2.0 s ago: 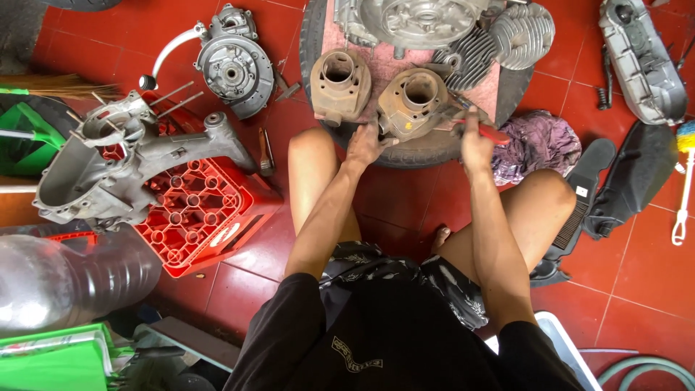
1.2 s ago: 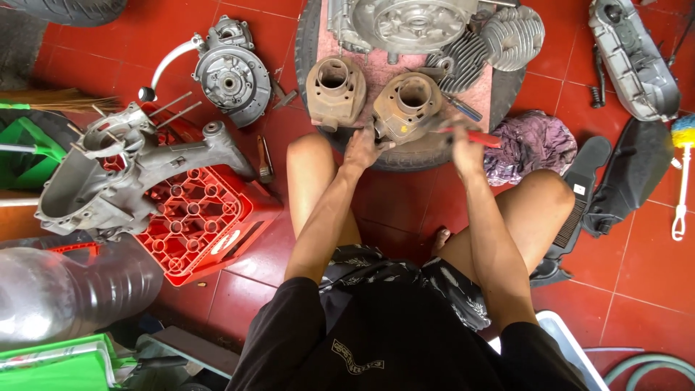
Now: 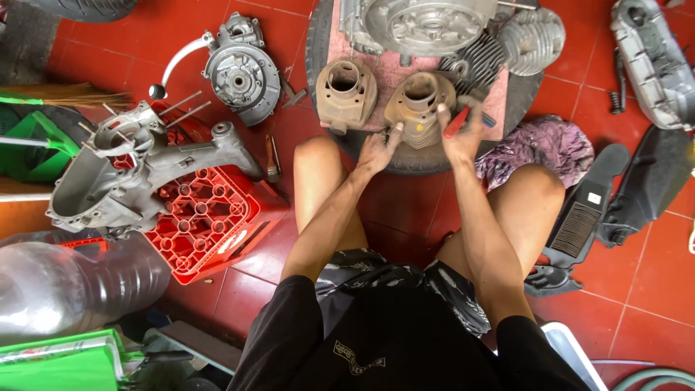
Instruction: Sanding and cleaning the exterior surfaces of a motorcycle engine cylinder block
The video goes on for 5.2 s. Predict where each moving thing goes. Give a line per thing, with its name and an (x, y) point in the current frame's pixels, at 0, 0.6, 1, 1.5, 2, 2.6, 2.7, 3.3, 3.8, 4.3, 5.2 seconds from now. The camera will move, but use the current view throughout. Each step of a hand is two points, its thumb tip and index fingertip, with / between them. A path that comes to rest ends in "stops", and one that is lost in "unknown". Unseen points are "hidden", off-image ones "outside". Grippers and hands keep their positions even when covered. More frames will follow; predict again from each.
rusty finned cylinder block: (420, 108) (414, 95) (420, 109) (436, 109) (439, 110) (435, 100) (437, 109) (433, 113) (430, 104) (431, 113) (435, 105)
red-handled wire brush: (465, 113) (447, 90) (453, 115) (458, 117) (488, 101) (479, 97) (471, 102) (452, 97) (455, 94) (442, 110) (453, 104)
left hand: (403, 127)/(393, 142) (401, 127)/(382, 118) (416, 111)/(388, 97) (415, 99)/(394, 102) (418, 106)/(397, 103) (427, 124)/(420, 130) (418, 131)/(430, 118) (410, 77)/(410, 79) (410, 117)/(429, 73) (416, 113)/(428, 81) (412, 121)/(434, 73)
right hand: (442, 107)/(461, 99) (423, 95)/(449, 66) (434, 105)/(453, 96) (436, 114)/(461, 98) (467, 83)/(464, 73) (469, 107)/(468, 100) (462, 112)/(457, 101) (449, 109)/(453, 105) (448, 108)/(453, 104) (433, 117)/(432, 102) (442, 119)/(447, 111)

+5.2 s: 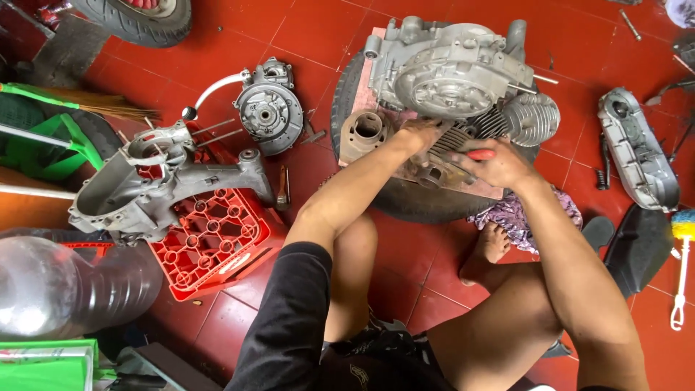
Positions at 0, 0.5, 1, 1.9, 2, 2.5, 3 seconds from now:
red-handled wire brush: (469, 155) (475, 161) (463, 153) (479, 160) (485, 169) (480, 166) (487, 159)
right hand: (458, 167)/(462, 161) (464, 171)/(472, 169) (452, 159)/(456, 153) (469, 168)/(466, 165) (472, 170)/(476, 173) (468, 173)/(474, 174) (472, 167)/(469, 160)

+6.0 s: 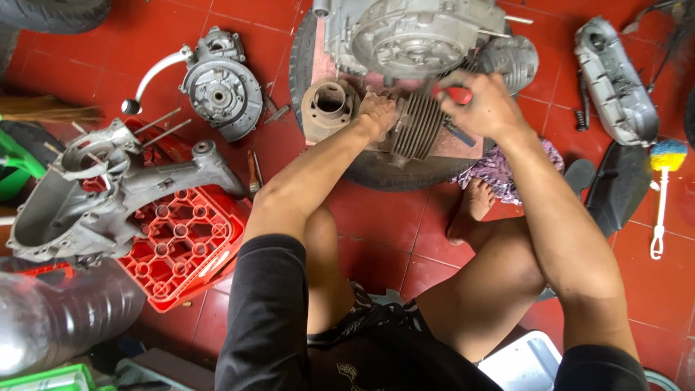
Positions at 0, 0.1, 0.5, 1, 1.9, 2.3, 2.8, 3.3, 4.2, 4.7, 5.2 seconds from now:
red-handled wire brush: (452, 95) (451, 94) (440, 112) (431, 123) (433, 138) (428, 132) (422, 125) (425, 113) (409, 122) (421, 119) (438, 102)
left hand: (383, 96)/(376, 106) (389, 104)/(386, 113) (384, 123)/(396, 101) (383, 133)/(392, 111) (379, 134)/(397, 102) (384, 136)/(397, 100) (384, 127)/(395, 98) (383, 121)/(393, 104) (395, 121)/(402, 100) (381, 125)/(397, 105) (372, 108)/(374, 94)
right hand: (444, 102)/(440, 94) (445, 101)/(441, 94) (428, 125)/(432, 116) (423, 138)/(420, 130) (421, 137)/(417, 144) (403, 133)/(421, 133) (398, 132)/(411, 130) (398, 118)/(408, 110) (389, 133)/(415, 133) (398, 120)/(411, 113) (409, 107)/(432, 121)

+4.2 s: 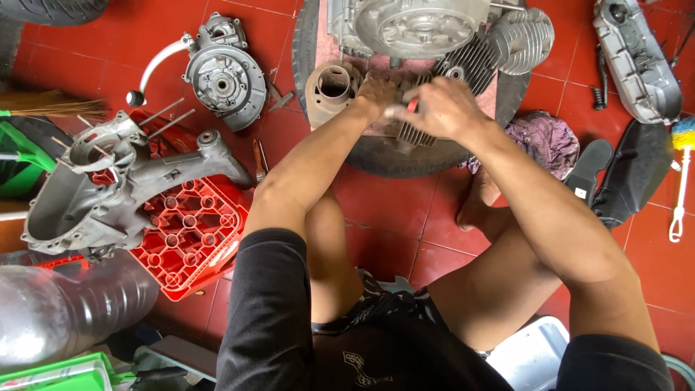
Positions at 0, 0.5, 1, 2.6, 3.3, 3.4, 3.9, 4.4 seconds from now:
red-handled wire brush: (412, 105) (424, 102) (442, 83) (446, 96) (453, 94) (451, 97) (417, 157) (444, 153)
left hand: (398, 105)/(405, 83) (384, 111)/(400, 88) (375, 93)/(376, 78) (377, 116)/(389, 88) (373, 100)/(383, 82) (383, 113)/(396, 82) (389, 103)/(392, 86) (377, 110)/(403, 82)
right hand: (390, 117)/(418, 117) (400, 103)/(414, 96) (410, 89)/(435, 103) (424, 87)/(436, 98) (425, 96)/(433, 111) (426, 92)/(444, 112) (424, 165)/(415, 153) (420, 155)/(424, 145)

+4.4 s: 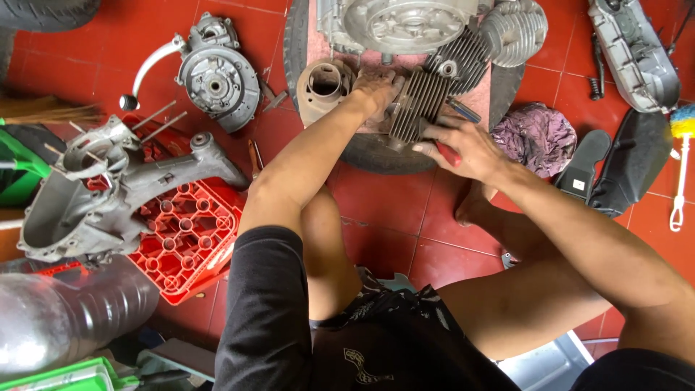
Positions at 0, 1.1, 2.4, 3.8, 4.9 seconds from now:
red-handled wire brush: (441, 149) (445, 148) (445, 130) (430, 161) (433, 136)
left hand: (374, 108)/(400, 79) (377, 66)/(387, 75) (392, 111)/(406, 69) (387, 112)/(400, 76) (376, 111)/(393, 76)
right hand: (417, 152)/(421, 141) (425, 150)/(425, 142) (428, 129)/(429, 134) (418, 161)/(422, 163) (414, 139)/(418, 137)

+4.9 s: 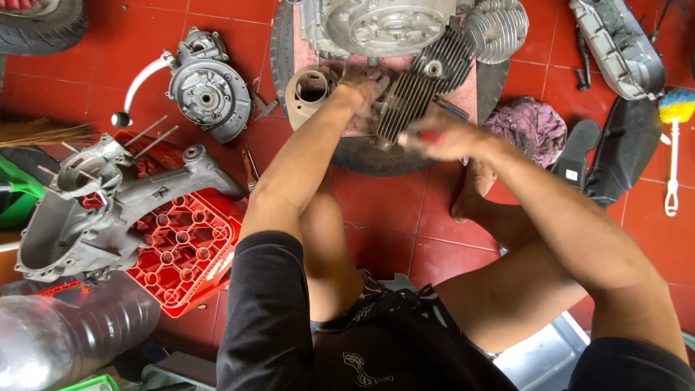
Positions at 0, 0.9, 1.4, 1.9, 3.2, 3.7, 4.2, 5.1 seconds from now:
red-handled wire brush: (426, 136) (437, 111) (443, 116) (449, 112) (443, 108) (457, 110) (457, 129) (441, 153)
left hand: (369, 112)/(385, 76) (375, 125)/(375, 96) (376, 126)/(379, 93) (384, 128)/(377, 106) (392, 136)/(371, 109) (381, 137)/(372, 119) (374, 131)/(376, 106) (391, 138)/(371, 112)
right hand: (406, 139)/(411, 137) (429, 122)/(433, 122) (427, 123)/(428, 120) (429, 126)/(434, 116) (424, 125)/(436, 111) (442, 119)/(441, 112) (439, 128)/(440, 115) (434, 131)/(434, 145)

